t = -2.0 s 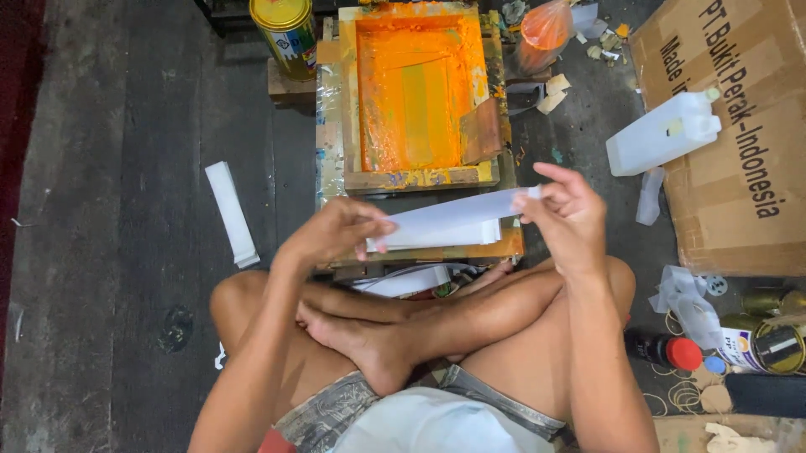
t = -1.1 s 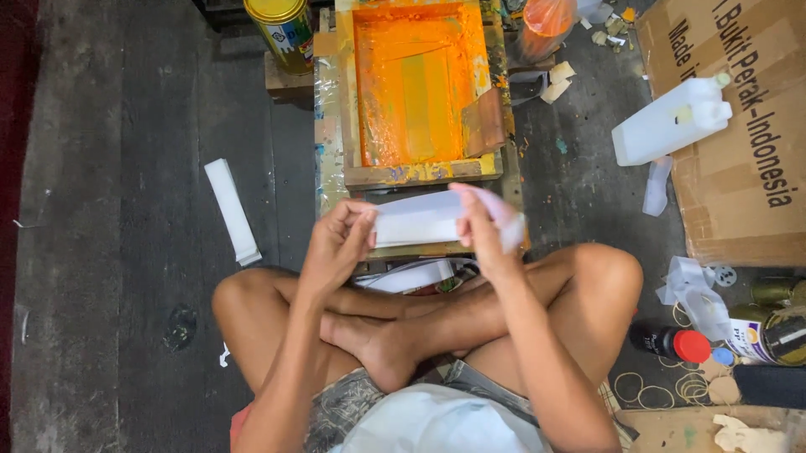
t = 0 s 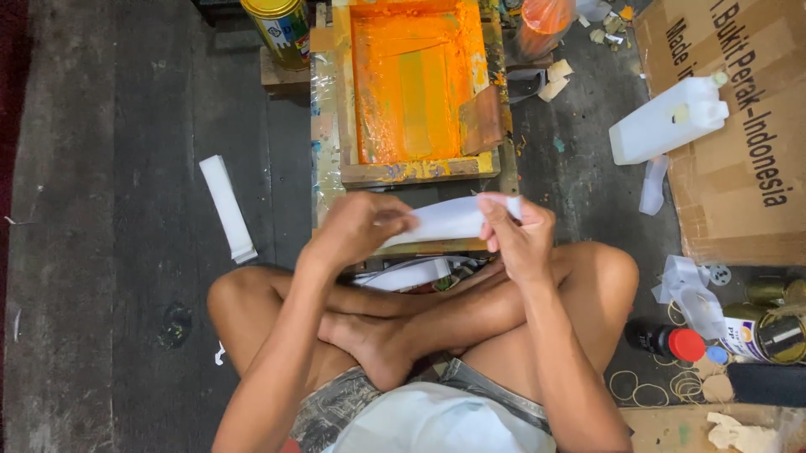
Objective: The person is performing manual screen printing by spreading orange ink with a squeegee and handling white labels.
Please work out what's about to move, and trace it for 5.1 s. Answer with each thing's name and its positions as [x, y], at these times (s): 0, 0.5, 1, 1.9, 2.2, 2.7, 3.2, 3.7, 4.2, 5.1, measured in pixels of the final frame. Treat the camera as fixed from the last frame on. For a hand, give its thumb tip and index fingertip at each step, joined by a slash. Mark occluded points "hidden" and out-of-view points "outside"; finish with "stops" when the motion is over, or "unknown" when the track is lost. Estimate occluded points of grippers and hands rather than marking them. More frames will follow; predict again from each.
single translucent white label strip: [453, 210] [452, 198] [449, 211] [415, 136] stops
wooden screen frame with orange ink: [414, 88] [414, 88] [413, 84] [414, 34] stops
left hand: [404, 225]/[411, 223] [383, 207]/[392, 205] [346, 188]/[339, 157] [328, 91]/[309, 66] [330, 89]/[311, 64] [330, 89]/[311, 63] [331, 89]/[311, 63] [330, 90]/[310, 64] [329, 91]/[308, 67] [330, 93]/[305, 69]
right hand: [484, 201]/[481, 197] [525, 191]/[520, 185] [492, 236]/[481, 227] [406, 209]/[419, 187] stops

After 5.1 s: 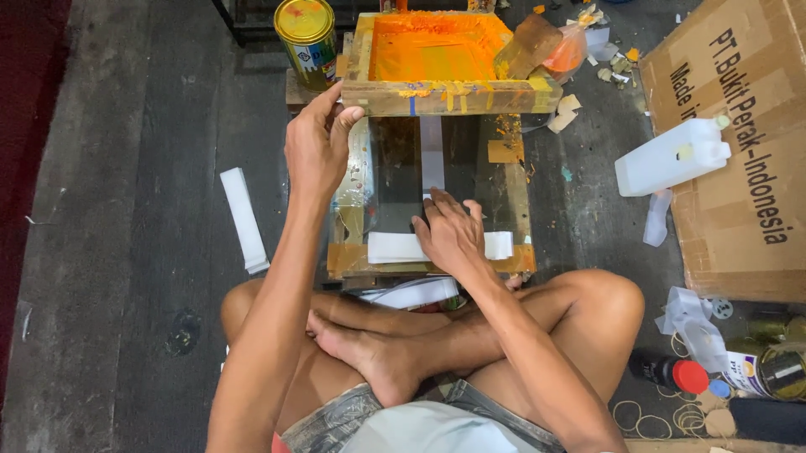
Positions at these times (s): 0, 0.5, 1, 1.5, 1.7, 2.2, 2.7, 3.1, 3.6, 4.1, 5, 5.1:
stack of white label strips: [416, 248] [416, 248] [416, 248] [445, 240] [445, 256] [444, 240] [442, 236] [443, 240] [445, 236] [442, 242] [440, 250] [440, 250]
wooden screen frame with orange ink: [440, 63] [441, 71] [437, 114] stops
left hand: [362, 109]/[340, 85] [365, 122]/[347, 97] [375, 202]/[361, 180] [417, 286]/[417, 233] [398, 274]/[414, 242] [400, 247]/[400, 235] [403, 240]/[398, 237] [405, 250]/[400, 244] [398, 247]/[399, 227] [397, 265]/[391, 256] [411, 258]/[408, 221] [396, 206]/[395, 184]
right hand: [418, 220]/[429, 204] [424, 219]/[427, 210] [453, 239]/[451, 231] [465, 280]/[461, 230] [477, 277]/[460, 242] [477, 254]/[480, 239] [465, 254]/[461, 227] [470, 251]/[473, 242] [489, 243]/[482, 220] [486, 258]/[483, 248] [486, 244]/[497, 208] [522, 181]/[538, 167]

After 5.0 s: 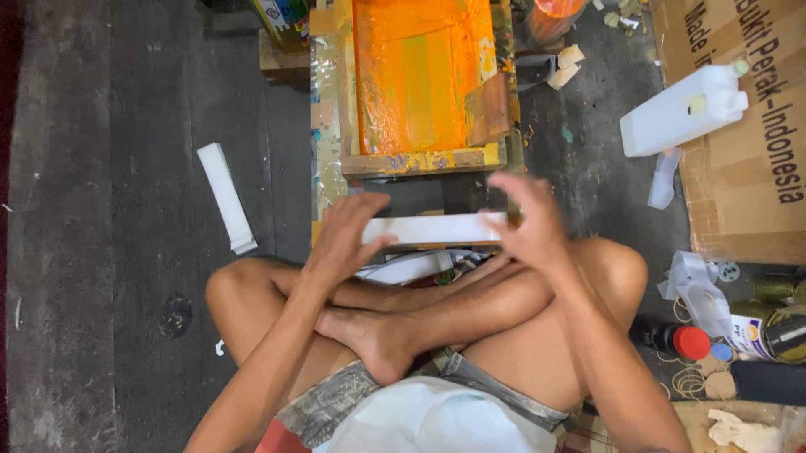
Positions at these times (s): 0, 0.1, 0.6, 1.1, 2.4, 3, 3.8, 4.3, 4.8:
wooden squeegee: [487, 109] [487, 109] [457, 61] [410, 60] [411, 29] [416, 124] [415, 28] [414, 82] [416, 106]
left hand: [398, 240]/[392, 201] [377, 186]/[375, 162] [365, 81]/[358, 64] [392, 78]/[395, 62] [390, 56]/[385, 33] [394, 134]/[391, 126] [395, 65]/[378, 5] [387, 96]/[391, 84] [396, 132]/[383, 90]
right hand: [478, 220]/[489, 180] [515, 149]/[534, 131] [464, 87]/[465, 78] [424, 72]/[414, 55] [439, 56]/[441, 2] [443, 118]/[429, 113] [441, 54]/outside [436, 80]/[428, 74] [438, 122]/[443, 76]

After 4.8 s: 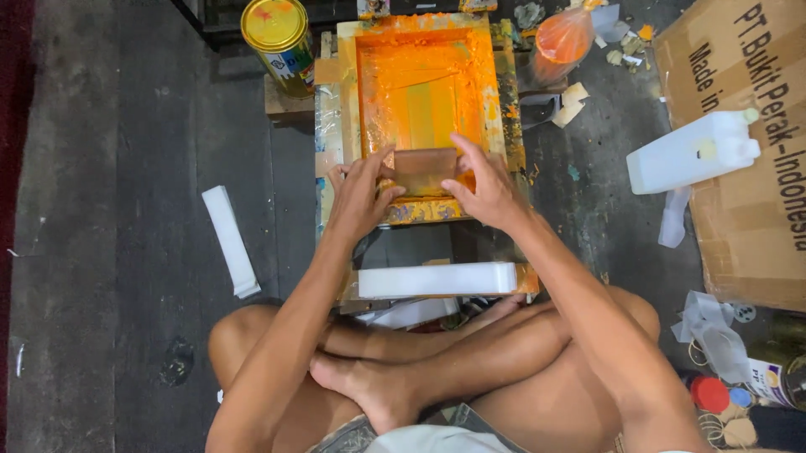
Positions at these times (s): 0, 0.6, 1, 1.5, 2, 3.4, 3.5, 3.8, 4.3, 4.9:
wooden squeegee: [426, 170] [425, 85] [421, 133] [426, 179] [423, 113] [420, 119] [419, 100] [423, 103] [423, 180] [422, 122]
left hand: [405, 188]/[392, 147] [400, 100]/[394, 64] [389, 134]/[400, 123] [400, 191]/[397, 169] [403, 133]/[390, 98] [398, 135]/[385, 93] [397, 117]/[383, 75] [399, 111]/[401, 99] [398, 182]/[402, 175] [405, 135]/[392, 110]
right hand: [448, 182]/[454, 136] [448, 98]/[456, 46] [445, 130]/[433, 123] [450, 187]/[450, 152] [443, 122]/[453, 75] [440, 130]/[448, 83] [441, 112]/[448, 64] [442, 102]/[431, 90] [443, 178]/[434, 173] [438, 132]/[448, 87]

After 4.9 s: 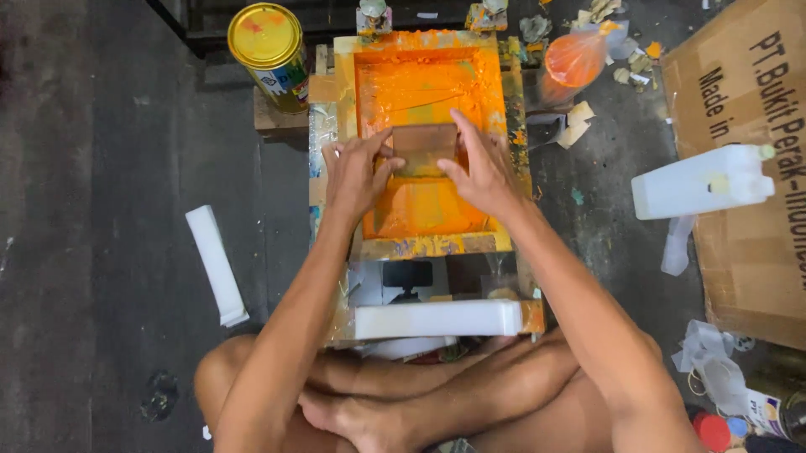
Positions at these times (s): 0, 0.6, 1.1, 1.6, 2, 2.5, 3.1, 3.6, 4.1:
wooden squeegee: [424, 147] [420, 145] [426, 215] [424, 140] [420, 117] [421, 207] [419, 148] [419, 120] [421, 209]
left hand: [405, 161]/[391, 132] [389, 152]/[390, 130] [396, 225]/[394, 203] [400, 153]/[382, 105] [392, 121]/[396, 109] [396, 210]/[396, 199] [395, 159]/[380, 123] [392, 129]/[393, 110] [394, 214]/[392, 195]
right hand: [442, 158]/[453, 110] [437, 144]/[432, 136] [448, 226]/[446, 204] [438, 150]/[451, 102] [435, 115]/[429, 106] [439, 210]/[437, 203] [434, 155]/[442, 108] [432, 129]/[439, 108] [441, 215]/[443, 201]

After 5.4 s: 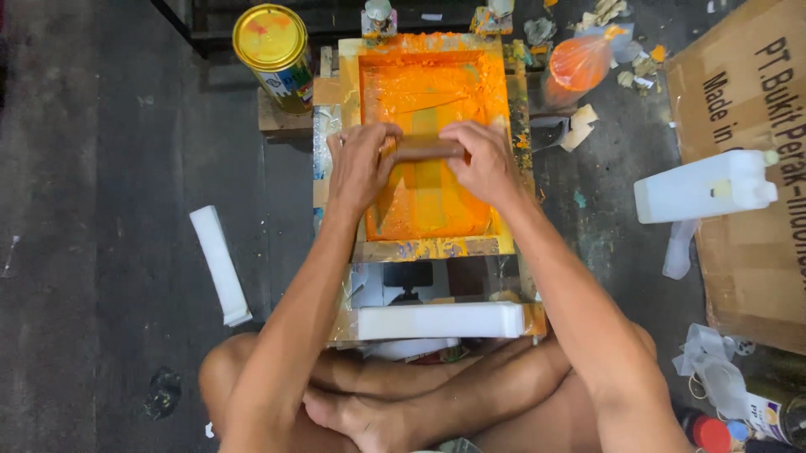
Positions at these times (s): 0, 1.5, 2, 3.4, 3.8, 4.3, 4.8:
wooden squeegee: [427, 150] [425, 131] [427, 216] [425, 134] [430, 208] [423, 204] [418, 114]
left hand: [403, 153]/[399, 135] [396, 132]/[402, 118] [401, 217]/[398, 208] [399, 139]/[397, 127] [402, 213]/[396, 195] [400, 219]/[393, 198] [395, 138]/[382, 91]
right hand: [448, 150]/[436, 143] [447, 130]/[434, 120] [451, 218]/[442, 211] [446, 135]/[436, 121] [454, 210]/[447, 205] [444, 222]/[448, 183] [442, 134]/[451, 82]

